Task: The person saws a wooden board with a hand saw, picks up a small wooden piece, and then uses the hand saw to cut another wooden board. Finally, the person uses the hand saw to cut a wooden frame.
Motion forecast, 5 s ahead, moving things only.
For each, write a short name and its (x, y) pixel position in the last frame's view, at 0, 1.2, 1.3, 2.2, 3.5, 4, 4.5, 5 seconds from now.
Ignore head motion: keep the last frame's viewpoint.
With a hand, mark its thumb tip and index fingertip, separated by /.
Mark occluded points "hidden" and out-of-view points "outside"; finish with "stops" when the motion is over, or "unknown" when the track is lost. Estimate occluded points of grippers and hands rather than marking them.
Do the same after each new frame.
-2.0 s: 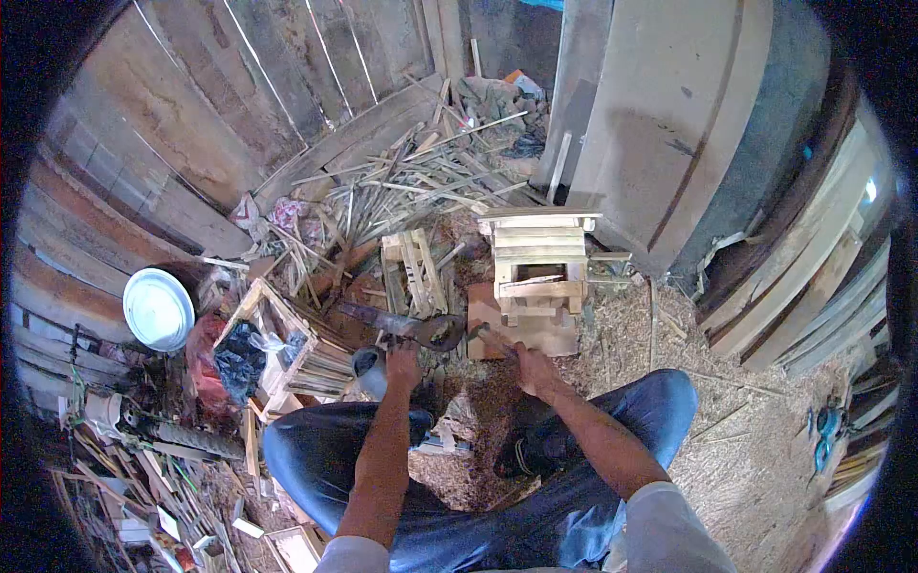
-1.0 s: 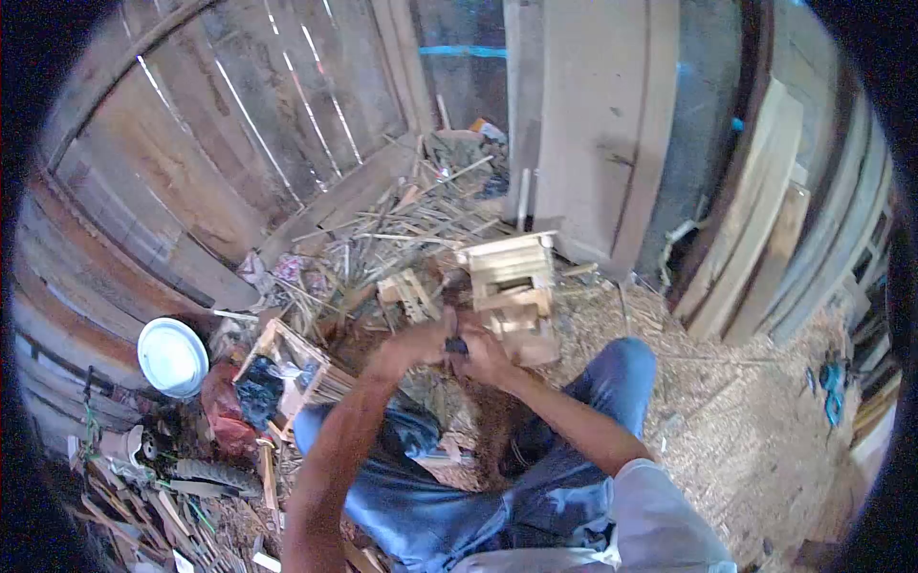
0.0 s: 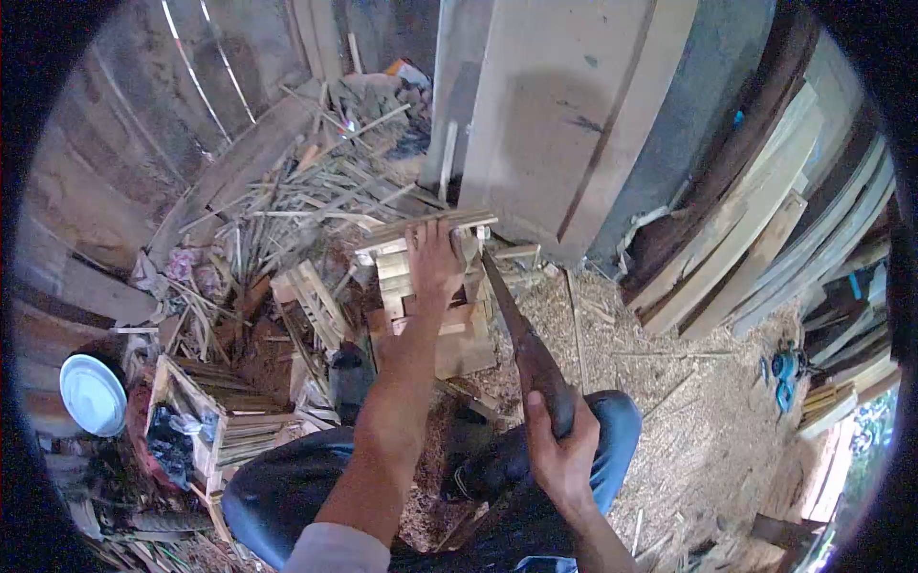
hand saw: (524, 344) (509, 328) (519, 310) (549, 261) (505, 209) (505, 232) (519, 242) (508, 240)
left hand: (455, 230)/(442, 215) (459, 251)/(441, 216) (461, 249)/(444, 215) (483, 237)/(479, 220) (477, 230)/(469, 216) (471, 240)/(465, 221) (472, 230)/(466, 222) (471, 228)/(464, 221)
right hand: (533, 391)/(542, 398) (501, 368)/(517, 358) (517, 356)/(529, 352) (559, 364)/(569, 362) (485, 263)/(508, 245) (491, 292)/(503, 271) (501, 300)/(515, 291) (497, 289)/(510, 277)

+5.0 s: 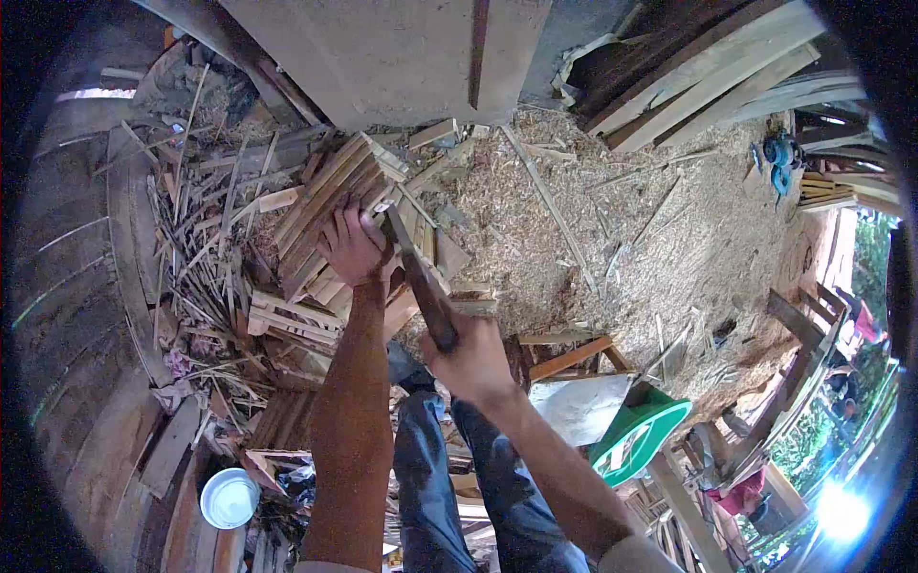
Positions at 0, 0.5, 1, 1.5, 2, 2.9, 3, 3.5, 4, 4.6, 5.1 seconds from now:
hand saw: (417, 279) (447, 315) (433, 321) (412, 269) (428, 316) (420, 293) (409, 266) (422, 319) (438, 334) (430, 311) (451, 331)
right hand: (438, 346)/(442, 303) (464, 391)/(475, 383) (445, 385)/(447, 366) (417, 327)/(424, 296) (441, 383)/(445, 329) (433, 391)/(442, 357) (420, 330)/(432, 305) (442, 418)/(453, 386) (459, 431)/(464, 384) (445, 388)/(452, 349) (472, 419)/(476, 394)

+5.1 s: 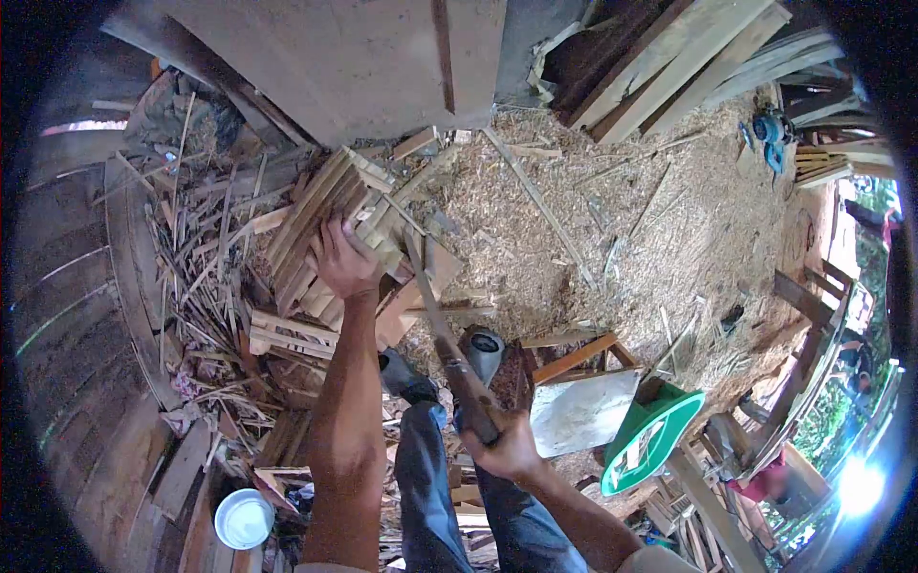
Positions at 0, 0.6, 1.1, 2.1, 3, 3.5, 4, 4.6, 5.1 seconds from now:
hand saw: (443, 337) (441, 302) (469, 210) (493, 244) stops
hammer with wooden handle: (456, 311) (456, 311) (456, 311) (456, 311) (348, 379) (277, 392) (333, 339) (358, 339) (358, 339)
small slatted wooden frame: (294, 338) (294, 338) (294, 338) (294, 338) (279, 356) (288, 358) (287, 360) (299, 345) (314, 346)
flat wooden slat: hidden hidden hidden (304, 320) (304, 320) (302, 344) (295, 347) (304, 334) (318, 335)
left hand: (349, 219)/(337, 213) (344, 220)/(333, 206) (346, 275)/(325, 248) (405, 425)/(409, 421) (282, 367)/(280, 359) (296, 365)/(278, 364) (297, 369)/(278, 376) (297, 359)/(300, 354) (315, 357)/(311, 356)
right hand: (467, 424)/(469, 398) (453, 353)/(453, 331) (507, 243)/(516, 243) (434, 380)/(432, 377) (394, 365)/(397, 351) (315, 361)/(318, 353) (356, 331)/(354, 316) (308, 377)/(309, 363) (330, 369)/(331, 359)

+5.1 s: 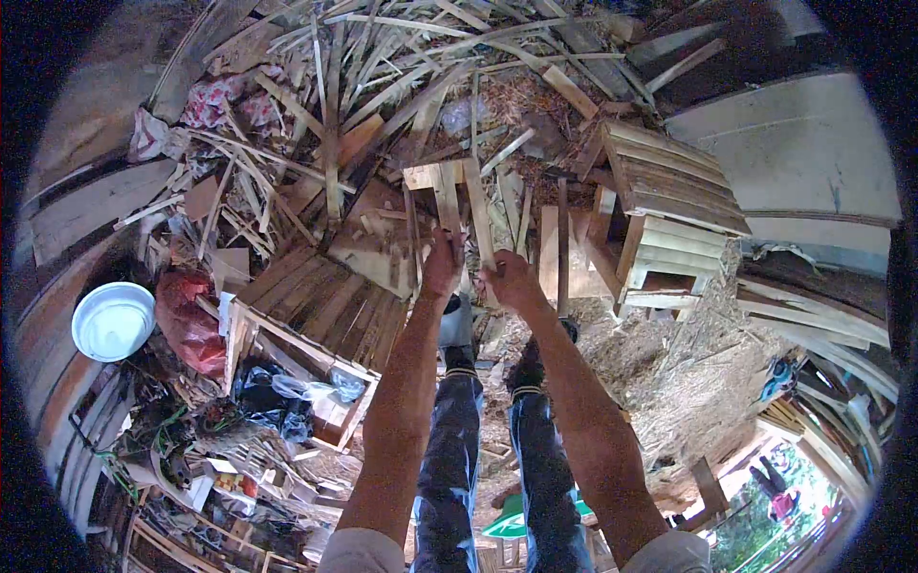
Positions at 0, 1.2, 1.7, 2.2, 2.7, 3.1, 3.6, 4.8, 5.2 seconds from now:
hand saw: (662, 298) (662, 298) (662, 298) (662, 298) (662, 298) (662, 298) (660, 242) (497, 448) (452, 448)
small slatted wooden frame: (438, 218) (393, 145) (361, 150) (358, 173) stops
flat wooden slat: (479, 218) (547, 168) (506, 164) (484, 240) (524, 323) (619, 334) (610, 350) (393, 354) (358, 376)
left hand: (459, 235)/(441, 227) (402, 156)/(378, 150) (341, 162)/(330, 157) (472, 191)/(472, 182) (534, 281)/(533, 272) (648, 332)/(645, 322) (647, 333)/(644, 327) (375, 398)/(368, 381) (338, 404)/(321, 397)
right hand: (480, 267)/(489, 258) (583, 191)/(581, 178) (531, 209)/(530, 184) (502, 293)/(502, 266) (549, 359)/(546, 345) (644, 322)/(644, 322) (653, 285)/(650, 288) (528, 512)/(539, 503) (487, 485)/(506, 482)

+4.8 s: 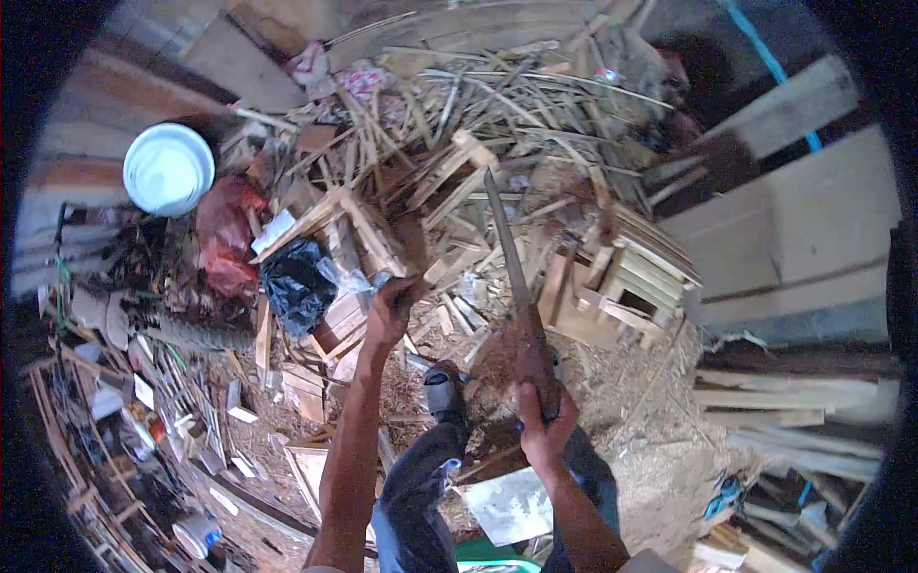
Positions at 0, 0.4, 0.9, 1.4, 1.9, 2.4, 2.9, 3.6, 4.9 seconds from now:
hand saw: (522, 301) (430, 342) (450, 364) (505, 390) (438, 369) (427, 340) (399, 320) (418, 321) (407, 317)
flat wooden slat: (438, 275) (401, 281) (406, 273) (397, 268) stops
left hand: (415, 291)/(417, 277) (382, 284)/(377, 267) (388, 295)/(382, 280) (380, 285)/(382, 269) (362, 245)/(339, 229) (366, 249)/(338, 229) (371, 252)/(339, 229) (408, 275)/(373, 233) (404, 270)/(365, 229)
right hand: (526, 384)/(533, 391) (481, 385)/(500, 385) (503, 355)/(515, 357) (526, 368)/(540, 367) (482, 363)/(492, 362) (473, 347)/(486, 349) (450, 332)/(464, 336) (448, 335)/(463, 336) (440, 331)/(452, 334)

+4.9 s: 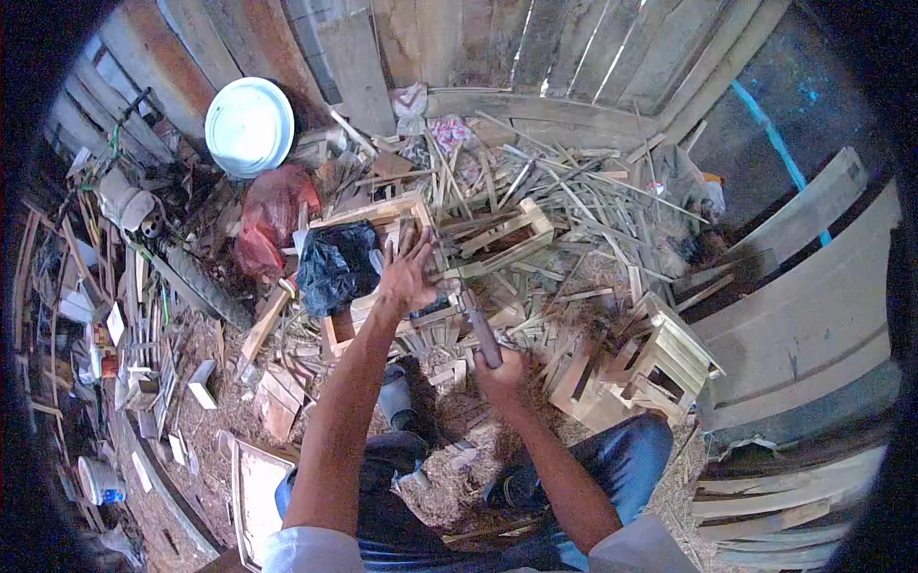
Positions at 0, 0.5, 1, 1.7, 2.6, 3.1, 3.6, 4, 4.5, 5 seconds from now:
hand saw: (468, 298) (466, 309) (470, 326) (463, 304) (465, 310) (482, 349) (486, 369) (483, 366) (480, 370) (471, 328)
left hand: (458, 282)/(432, 233) (454, 280)/(433, 236) (452, 271)/(431, 237) (452, 272)/(426, 231) (451, 269)/(429, 237) (450, 272)/(430, 237) (450, 270)/(421, 232) stops
right hand: (477, 351)/(486, 361) (478, 369)/(489, 378) (482, 387)/(495, 393) (472, 371)/(486, 376) (476, 376)/(487, 385) (485, 411)/(496, 408) (487, 415)/(495, 410) (486, 423)/(493, 407) (478, 413)/(490, 415) (468, 373)/(476, 362)

